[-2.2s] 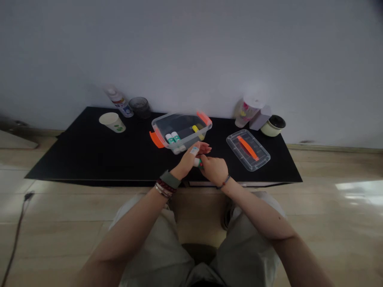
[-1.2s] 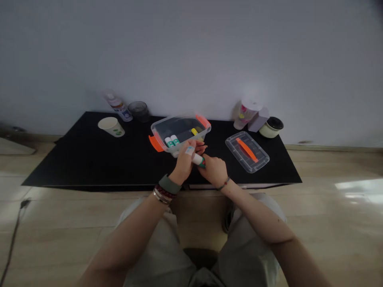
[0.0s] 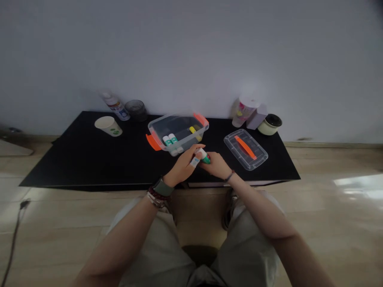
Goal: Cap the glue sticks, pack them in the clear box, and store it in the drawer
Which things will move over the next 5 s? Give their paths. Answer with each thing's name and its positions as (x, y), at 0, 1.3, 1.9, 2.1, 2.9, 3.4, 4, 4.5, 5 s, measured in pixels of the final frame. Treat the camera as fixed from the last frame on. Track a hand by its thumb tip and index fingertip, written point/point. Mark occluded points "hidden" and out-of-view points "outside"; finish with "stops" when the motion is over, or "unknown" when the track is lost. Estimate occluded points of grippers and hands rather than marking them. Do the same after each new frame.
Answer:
green and white glue stick: (205, 158) (215, 156) (226, 138) (223, 136) (215, 159) (207, 158) (205, 153) stops
clear box with orange latches: (178, 133) (178, 134) (189, 139) (197, 144) (211, 152) (211, 152) (210, 149) stops
left hand: (202, 153)/(205, 150) (173, 150)/(179, 144) (174, 158)/(182, 156) (182, 161)/(189, 161) (192, 170)/(200, 170) (191, 171)/(200, 170) (189, 164)/(197, 163) (191, 162)/(196, 162) (193, 162)/(196, 163)
right hand: (197, 164)/(202, 166) (204, 149)/(209, 157) (225, 127)/(223, 135) (217, 129)/(219, 133) (212, 158)/(210, 156) (210, 158)/(204, 154) (248, 144)/(250, 141) (245, 153)/(248, 148) (247, 153)/(253, 148)

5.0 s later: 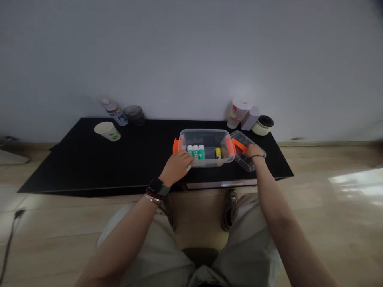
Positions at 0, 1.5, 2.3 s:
clear lid with orange handle: (245, 149) (208, 140) (204, 144)
left hand: (190, 163)/(193, 163) (173, 142)/(176, 138) (179, 138)/(180, 135)
right hand: (242, 153)/(248, 148) (219, 144)/(213, 137) (216, 139)/(215, 130)

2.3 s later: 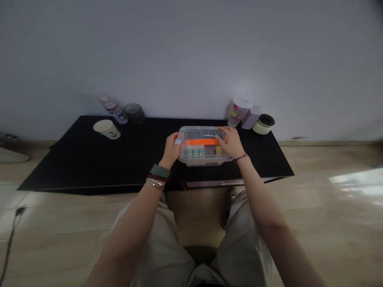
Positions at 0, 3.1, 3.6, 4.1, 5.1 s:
left hand: (179, 137)/(180, 134) (185, 142)/(176, 130) (186, 142)/(177, 129) (186, 142)/(177, 129) (195, 183)/(203, 175)
right hand: (215, 138)/(215, 129) (225, 136)/(226, 132) (225, 135)/(225, 129) (228, 133)/(232, 127) (226, 179)/(225, 179)

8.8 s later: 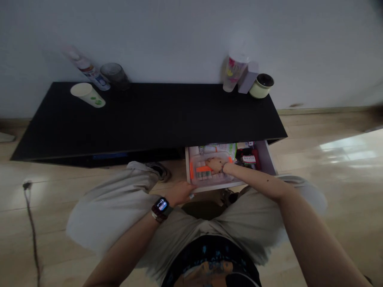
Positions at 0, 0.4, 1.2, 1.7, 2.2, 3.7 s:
clear box with orange latches: (211, 171) (211, 170) (214, 158) stops
clear lid with orange handle: (211, 168) (211, 167) (214, 155) stops
pale cabinet drawer: (230, 169) (230, 170) (231, 162) (230, 154) (230, 149) (229, 150)
left hand: (194, 195)/(196, 190) (194, 194)/(199, 188) (194, 169)/(192, 148) (192, 156)/(191, 139) (188, 148)/(192, 139) (174, 112)/(171, 98)
right hand: (211, 172)/(206, 165) (211, 171)/(206, 167) (215, 169)/(198, 150) (210, 154)/(199, 144) (207, 148)/(199, 144) (225, 112)/(228, 97)

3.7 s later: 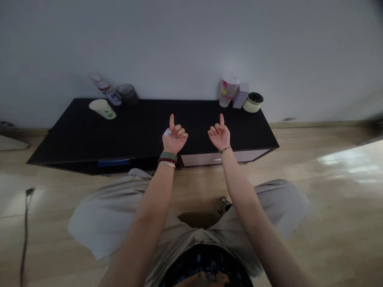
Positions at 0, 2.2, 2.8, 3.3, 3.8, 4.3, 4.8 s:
clear box with orange latches: (206, 163) (206, 163) (213, 172) (216, 177) (241, 150) (211, 131) (195, 124)
clear lid with orange handle: (206, 159) (206, 159) (212, 167) (215, 170) (241, 141) (211, 123) (194, 119)
pale cabinet drawer: (223, 158) (224, 165) (227, 176) (226, 181) (227, 174) (219, 161) (219, 161)
left hand: (174, 123)/(172, 113) (202, 182)/(215, 177) (193, 199)/(194, 190) (195, 203)/(201, 183) (191, 185)/(194, 166) (176, 139)/(175, 130) (170, 117)/(172, 121)

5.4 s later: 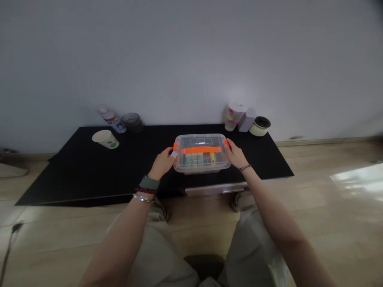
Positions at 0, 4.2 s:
green and white glue stick: (200, 159) (193, 153)
clear box with orange latches: (202, 155) (184, 148)
clear lid with orange handle: (202, 150) (238, 154)
left hand: (174, 152)/(175, 149) (183, 166)/(182, 164)
right hand: (224, 145)/(224, 140) (181, 148)/(185, 144)

